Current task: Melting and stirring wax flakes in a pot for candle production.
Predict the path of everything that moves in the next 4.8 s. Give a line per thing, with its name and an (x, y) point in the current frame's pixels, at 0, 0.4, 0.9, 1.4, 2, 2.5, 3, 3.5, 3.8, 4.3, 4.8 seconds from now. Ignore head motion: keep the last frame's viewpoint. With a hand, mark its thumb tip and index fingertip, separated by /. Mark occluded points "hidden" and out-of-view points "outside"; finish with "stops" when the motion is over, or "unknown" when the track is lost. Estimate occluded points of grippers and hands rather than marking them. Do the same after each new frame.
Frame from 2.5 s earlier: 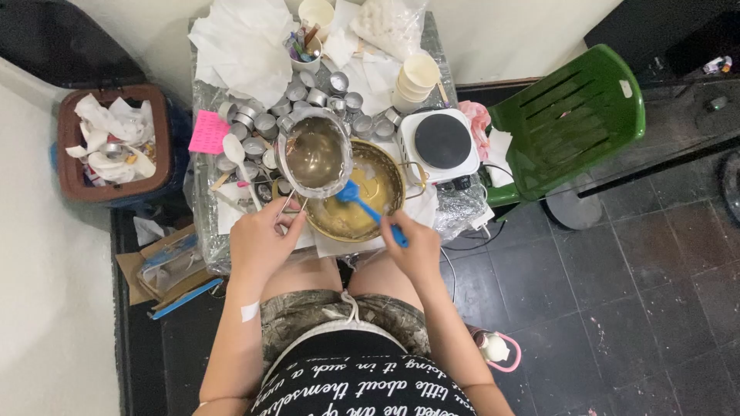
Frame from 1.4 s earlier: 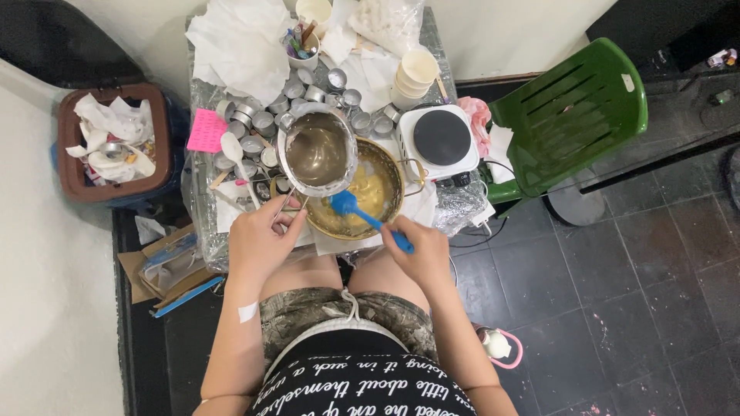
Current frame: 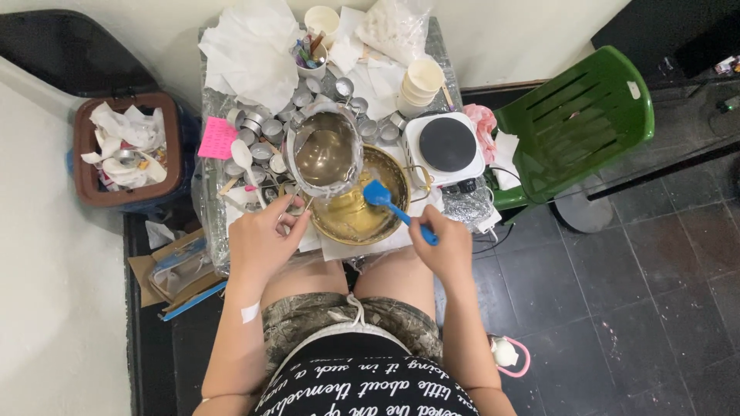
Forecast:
small steel melting pot with wire handle: (324, 150) (325, 150) (325, 148) (329, 148) (332, 147) (341, 153) (350, 152) (353, 148) (357, 147) (361, 152) (343, 159)
blue silicone spatula: (397, 210) (399, 208) (403, 219) (397, 225) (378, 225) (386, 226) (394, 210) (400, 213) (379, 231) (393, 218) (390, 212)
left hand: (307, 213)/(299, 208) (307, 213)/(301, 206) (304, 211)/(300, 204) (305, 211)/(301, 200) (305, 210)/(301, 193) (309, 211)/(305, 198) (308, 210)/(307, 198) (304, 206)/(308, 198) (304, 205)/(311, 195) (307, 209)/(313, 199) (303, 216)/(302, 204)
right hand: (410, 221)/(419, 226) (413, 218)/(423, 222) (419, 222)/(429, 228) (415, 227)/(424, 232) (393, 233)/(405, 236) (401, 237)/(411, 237) (401, 223)/(410, 221) (411, 224)/(420, 228) (397, 238)/(408, 241) (412, 229)/(418, 229) (416, 233)/(423, 221)

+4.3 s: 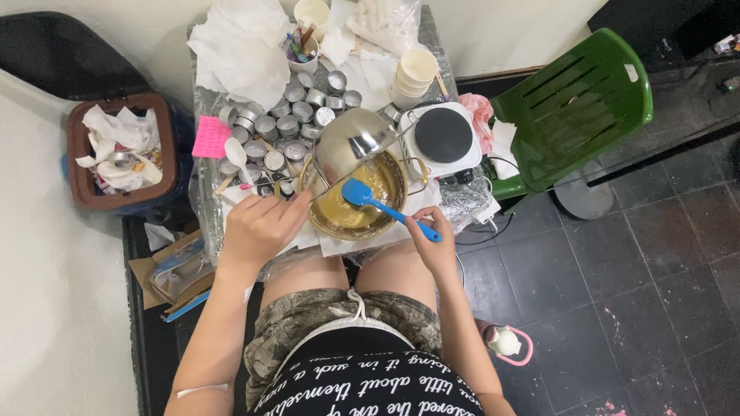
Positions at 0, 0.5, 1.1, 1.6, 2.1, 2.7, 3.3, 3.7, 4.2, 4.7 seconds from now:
small steel melting pot with wire handle: (353, 143) (335, 152) (323, 173) (316, 182) (244, 107) (241, 55) (239, 53) (243, 47) stops
blue silicone spatula: (388, 210) (385, 205) (395, 215) (397, 211) (414, 203) (407, 209) (389, 204) stops
left hand: (301, 202)/(306, 193) (297, 210)/(296, 198) (304, 235)/(296, 217) (290, 235)/(287, 214) (233, 149)/(236, 142) (238, 83)/(236, 89) (234, 103)/(215, 92) (216, 98)/(207, 91) (224, 132)/(231, 122) (230, 148)/(229, 137)
right hand: (407, 220)/(414, 220) (412, 224)/(418, 213) (425, 215)/(421, 210) (421, 214)/(420, 210) (450, 208)/(450, 210) (451, 208)/(447, 216) (452, 211)/(457, 203) (503, 181)/(505, 171) outside outside

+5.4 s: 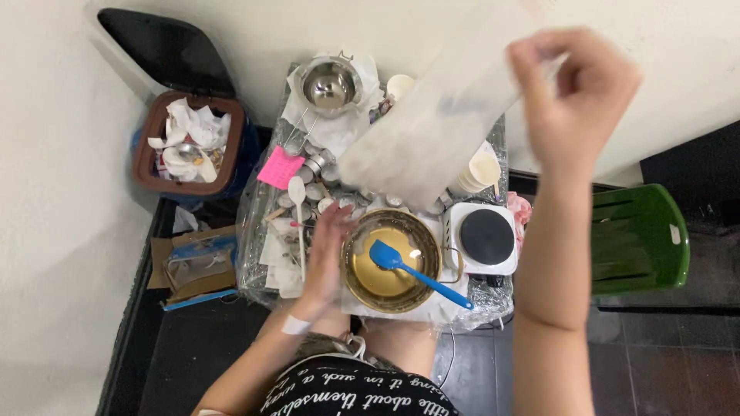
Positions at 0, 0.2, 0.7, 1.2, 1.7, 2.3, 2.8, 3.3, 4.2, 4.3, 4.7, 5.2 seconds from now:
clear zip bag of white wax flakes: (422, 136) (371, 231) (344, 253) (352, 256) (344, 252) (318, 246) (293, 240) (300, 241) (323, 256) (323, 256) (312, 242) (300, 236)
left hand: (336, 226)/(341, 204) (321, 251)/(338, 234) (297, 246)/(303, 233) (316, 245)/(324, 237) (300, 240)/(310, 232) (268, 238)/(282, 229) (235, 243)/(256, 232) (249, 240)/(261, 229) (285, 239)/(291, 231) (284, 238)/(290, 231) (267, 235)/(275, 228) (249, 235)/(259, 227)
right hand: (517, 45)/(523, 58) (428, 169)/(437, 172) (427, 263)/(401, 244) (362, 295)/(338, 249) (374, 279)/(364, 260) (421, 260)/(415, 248) (405, 272)/(395, 261) (409, 257)/(405, 245) (342, 288)/(326, 261) (344, 284)/(331, 260) (377, 258)/(373, 242) (400, 267)/(403, 255)

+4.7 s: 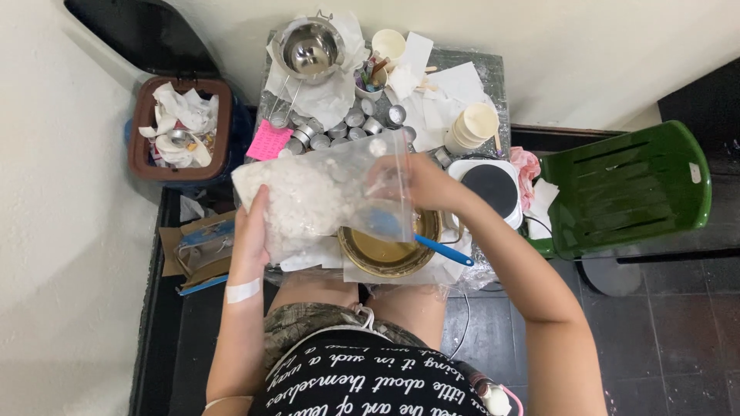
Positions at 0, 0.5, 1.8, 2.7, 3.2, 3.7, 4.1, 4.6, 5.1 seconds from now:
clear zip bag of white wax flakes: (312, 196) (300, 193) (312, 203) (328, 214) (327, 210) (300, 200) (293, 198) (293, 197) (313, 209)
left hand: (265, 188)/(273, 183) (247, 190)/(257, 183) (265, 192)/(270, 185) (287, 196)/(293, 191) (286, 192)/(291, 188) (247, 190)/(258, 187) (238, 191)/(250, 188) (238, 190)/(248, 184) (266, 189)/(279, 182)
right hand: (376, 198)/(371, 182) (402, 210)/(404, 199) (367, 214)/(345, 184) (339, 229)/(322, 201) (355, 216)/(349, 204) (416, 204)/(413, 194) (416, 202)/(413, 198) (397, 191)/(393, 180) (344, 224)/(324, 204)

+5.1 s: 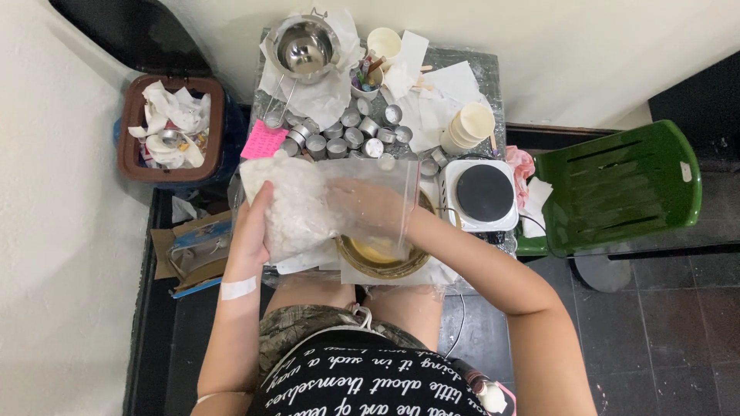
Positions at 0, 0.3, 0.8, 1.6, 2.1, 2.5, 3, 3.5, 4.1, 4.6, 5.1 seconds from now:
clear zip bag of white wax flakes: (314, 206) (313, 205) (279, 194) (285, 197) (298, 205) (298, 207) (285, 197) (292, 206) (296, 214) (277, 200) (274, 200)
left hand: (266, 185)/(279, 178) (265, 186)/(276, 180) (222, 186)/(236, 182) (230, 187)/(242, 181) (250, 185)/(262, 179) (250, 188)/(260, 181) (230, 187)/(238, 180) (240, 188)/(253, 182) (245, 190)/(258, 185) (218, 185)/(237, 180) (211, 187)/(234, 180)
right hand: (345, 221)/(325, 200) (352, 225)/(341, 205) (395, 226)/(395, 213) (391, 199)/(386, 188) (338, 223)/(318, 198) (345, 227)/(341, 217) (404, 225)/(395, 216) (349, 230)/(330, 214) (340, 236)/(329, 218) (391, 227)/(386, 216) (392, 213)/(384, 202)

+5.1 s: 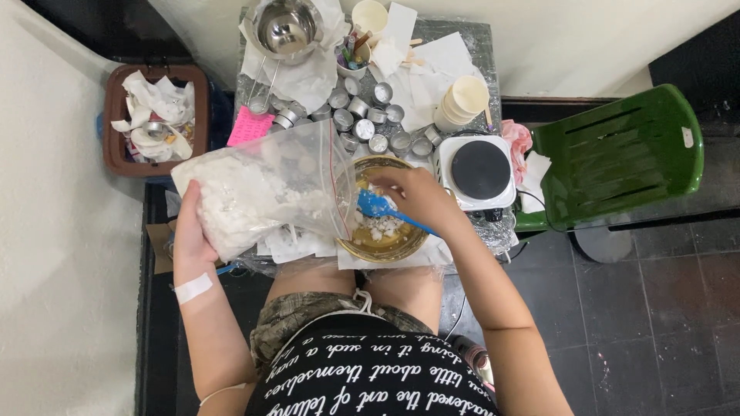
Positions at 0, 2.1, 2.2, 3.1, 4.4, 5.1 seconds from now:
clear zip bag of white wax flakes: (260, 191) hidden outside (446, 17) (433, 7) (433, 7)
stack of white paper cups: (461, 103) (461, 103) (461, 103) (461, 103) (448, 53) (434, 69)
left hand: (193, 181)/(218, 172) (313, 165)/(312, 139) (314, 167)/(315, 140) (314, 156)/(326, 141) (318, 170)/(328, 157) (388, 207)/(394, 180)

